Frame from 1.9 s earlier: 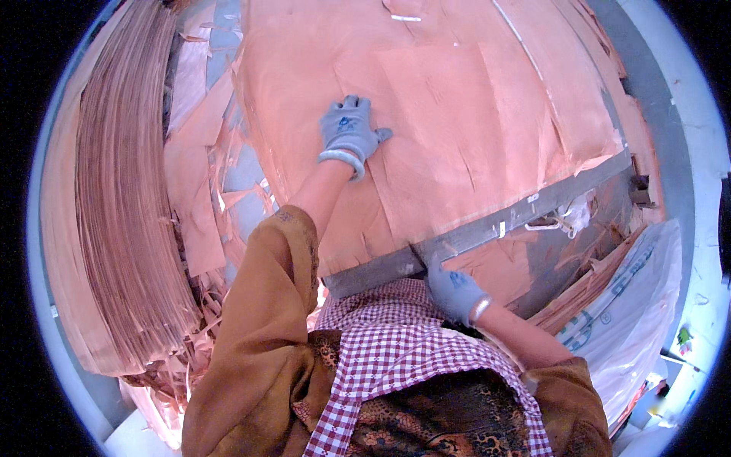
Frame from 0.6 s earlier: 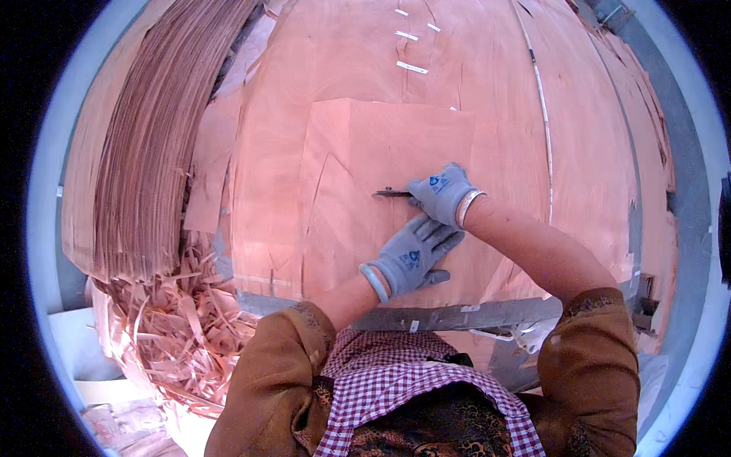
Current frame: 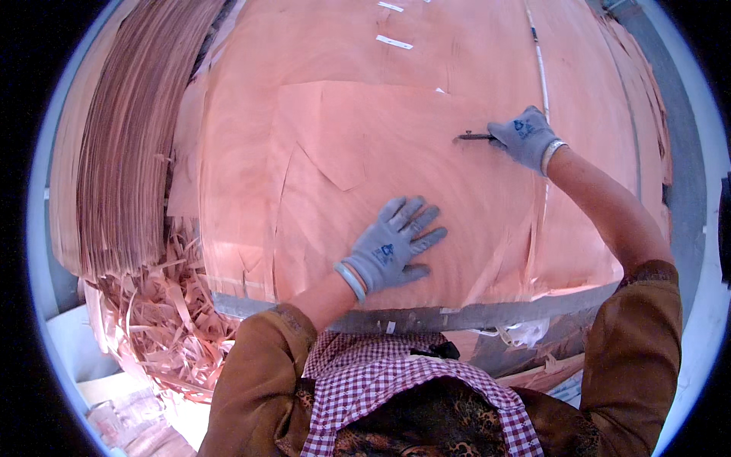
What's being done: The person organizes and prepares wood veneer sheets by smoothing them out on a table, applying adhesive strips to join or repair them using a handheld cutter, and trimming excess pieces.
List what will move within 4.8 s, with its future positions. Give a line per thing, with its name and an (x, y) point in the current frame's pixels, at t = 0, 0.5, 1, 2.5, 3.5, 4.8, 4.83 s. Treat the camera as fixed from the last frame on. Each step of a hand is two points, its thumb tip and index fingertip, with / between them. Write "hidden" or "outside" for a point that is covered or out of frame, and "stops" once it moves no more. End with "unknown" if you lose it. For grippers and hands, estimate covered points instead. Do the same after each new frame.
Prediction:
black handheld cutter knife: (476, 137) (470, 211) (522, 298) (551, 292) (420, 331) (466, 127) (466, 128)
loose pink veneer piece: (383, 126) (383, 126) (383, 126) (562, 279) (549, 305) stops
left hand: (427, 270)/(443, 229) (424, 263)/(443, 226) (425, 262)/(442, 226) (419, 256)/(438, 220) (418, 257)/(439, 222) (438, 186)/(433, 165) (438, 188)/(433, 167)
right hand: (497, 143)/(496, 143) (472, 242)/(477, 241) (510, 304)/(518, 287) (544, 300)/(557, 290) (412, 344)/(413, 326) (464, 149)/(459, 145) (463, 149)/(458, 146)

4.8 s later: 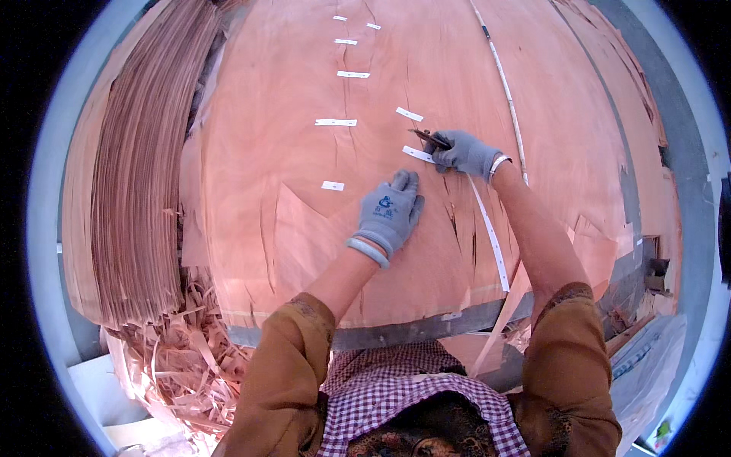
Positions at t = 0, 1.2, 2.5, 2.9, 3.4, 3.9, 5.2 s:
black handheld cutter knife: (433, 139) (352, 174) (353, 186) (354, 186) (356, 187) (355, 197) (301, 269)
white adhesive tape strip: (484, 217) (388, 249) (391, 240) (387, 243) (391, 242) (389, 247) (302, 279)
left hand: (416, 201)/(409, 183) (329, 233)/(310, 202) (317, 230)/(299, 193) (357, 245)/(322, 207) (366, 261)/(327, 222) (365, 260)/(343, 211) (293, 283)/(282, 256)
right hand: (434, 161)/(429, 158) (344, 198)/(347, 199) (352, 210)/(355, 206) (354, 210)/(360, 209) (360, 212)/(365, 210) (365, 213)/(375, 208) (303, 283)/(312, 281)

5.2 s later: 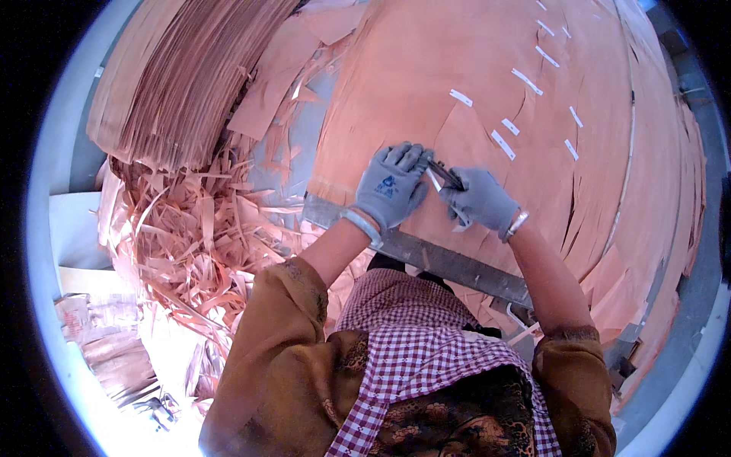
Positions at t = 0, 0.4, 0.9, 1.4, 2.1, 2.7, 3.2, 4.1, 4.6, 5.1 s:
black handheld cutter knife: (445, 176) (418, 198) (465, 259) (483, 227) (377, 175) (382, 205) (499, 228) (553, 260) (571, 297) (587, 349)
loose pink veneer piece: (605, 291) (605, 291) (605, 291) (605, 291) (605, 291) (605, 291) (605, 291) (605, 291) (605, 291) (605, 307)
white adhesive tape strip: (437, 186) (404, 212) (442, 262) (461, 231) (369, 189) (437, 213) (486, 232) (550, 267) stops
left hand: (421, 185)/(427, 154) (386, 225)/(389, 194) (403, 247)/(405, 213) (346, 210)/(349, 190) (360, 225)/(362, 203) (371, 224)/(373, 188) (433, 256)/(457, 229) (494, 284)/(522, 267) (525, 287)/(541, 270) (602, 265)/(613, 250)
right hand: (442, 190)/(448, 193) (417, 216)/(421, 212) (457, 268)/(457, 255) (477, 240)/(475, 234) (368, 190)/(387, 191) (383, 220)/(388, 213) (491, 243)/(497, 239) (545, 269)/(549, 271) (566, 301)/(573, 298) (580, 341)/(583, 339)

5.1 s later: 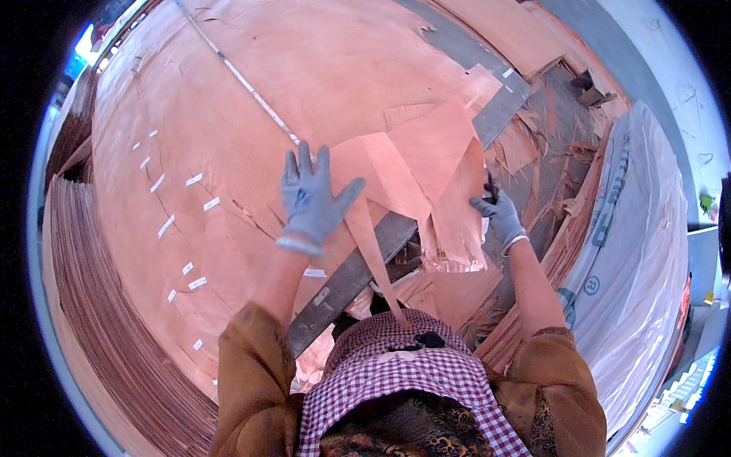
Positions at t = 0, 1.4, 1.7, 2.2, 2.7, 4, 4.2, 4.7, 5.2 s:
black handheld cutter knife: (491, 187) (623, 253) (298, 271) (362, 237) (379, 226) (248, 206) (271, 229) (335, 250) (248, 184)
loose pink veneer piece: (417, 171) (561, 287) (232, 210) (257, 261) (220, 250) (198, 264) stops
left hand: (341, 182)/(325, 160) (371, 346)/(372, 328) (220, 257)/(247, 238) (222, 243)/(223, 237) (213, 202)/(204, 194) (236, 205)/(230, 191) (250, 205)/(233, 189) (256, 206)/(231, 190) (255, 209)/(224, 179)
right hand: (473, 199)/(477, 188) (598, 266)/(603, 238) (323, 278)/(303, 251) (358, 252)/(357, 233) (374, 240)/(376, 227) (261, 228)/(271, 222) (282, 250)/(293, 244) (348, 265)/(362, 254) (262, 193)/(276, 188)

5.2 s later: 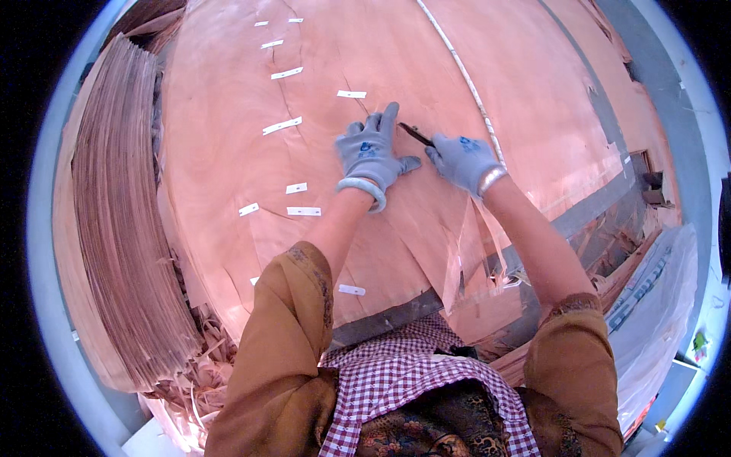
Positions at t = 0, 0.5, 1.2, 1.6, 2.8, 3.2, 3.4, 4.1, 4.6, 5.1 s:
black handheld cutter knife: (418, 136) (458, 207) (497, 244) hidden (543, 249) (599, 286) (609, 314) (541, 269) (537, 267) (519, 277)
loose pink veneer piece: (457, 206) (457, 206) (484, 273) (484, 343) hidden hidden hidden hidden hidden hidden
white adhesive tape strip: hidden hidden hidden hidden (525, 263) (565, 287) (584, 317) (538, 301) (492, 280) (495, 283)
left hand: (415, 165)/(391, 116) (412, 161)/(392, 119) (417, 161)/(394, 112) (414, 158)/(393, 98) (504, 291)/(515, 278) (544, 291)/(548, 276) (566, 318)/(573, 301) (522, 313)/(520, 309) (467, 270)/(462, 264) (454, 284)/(445, 282)
right hand: (434, 155)/(443, 156) (466, 232)/(474, 230) (490, 258)/(506, 232) (514, 382)/(523, 377) (533, 261)/(526, 257) (592, 297)/(586, 289) (604, 324)/(598, 316) (544, 278)/(543, 271) (532, 282)/(528, 279) (525, 283)/(521, 272)

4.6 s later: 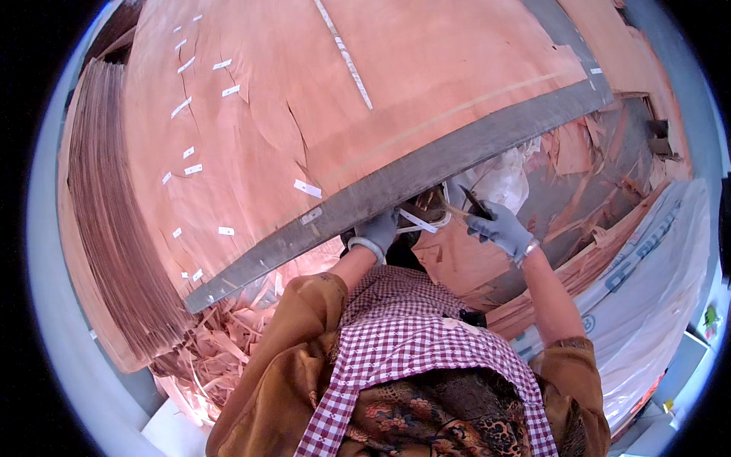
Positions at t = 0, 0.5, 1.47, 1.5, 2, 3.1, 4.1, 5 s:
black handheld cutter knife: (476, 205) (456, 218) (358, 132) (343, 100) (277, 60) (312, 81) (332, 138) (304, 136)
white adhesive tape strip: (420, 222) (427, 225) (331, 167) (315, 138) (320, 111) (354, 152) (372, 187) (353, 191)
left hand: (394, 210)/(389, 205) (381, 228)/(374, 226) (303, 169)/(300, 167) (283, 156)/(282, 154) (258, 119)/(245, 99) (296, 123)/(290, 93) (337, 187)/(319, 154) (293, 159)/(284, 129)
right hand: (467, 223)/(467, 220) (463, 225)/(459, 212) (349, 164)/(345, 162) (337, 142)/(335, 141) (288, 74)/(286, 77) (314, 101)/(323, 106) (341, 153)/(350, 148) (308, 153)/(317, 154)

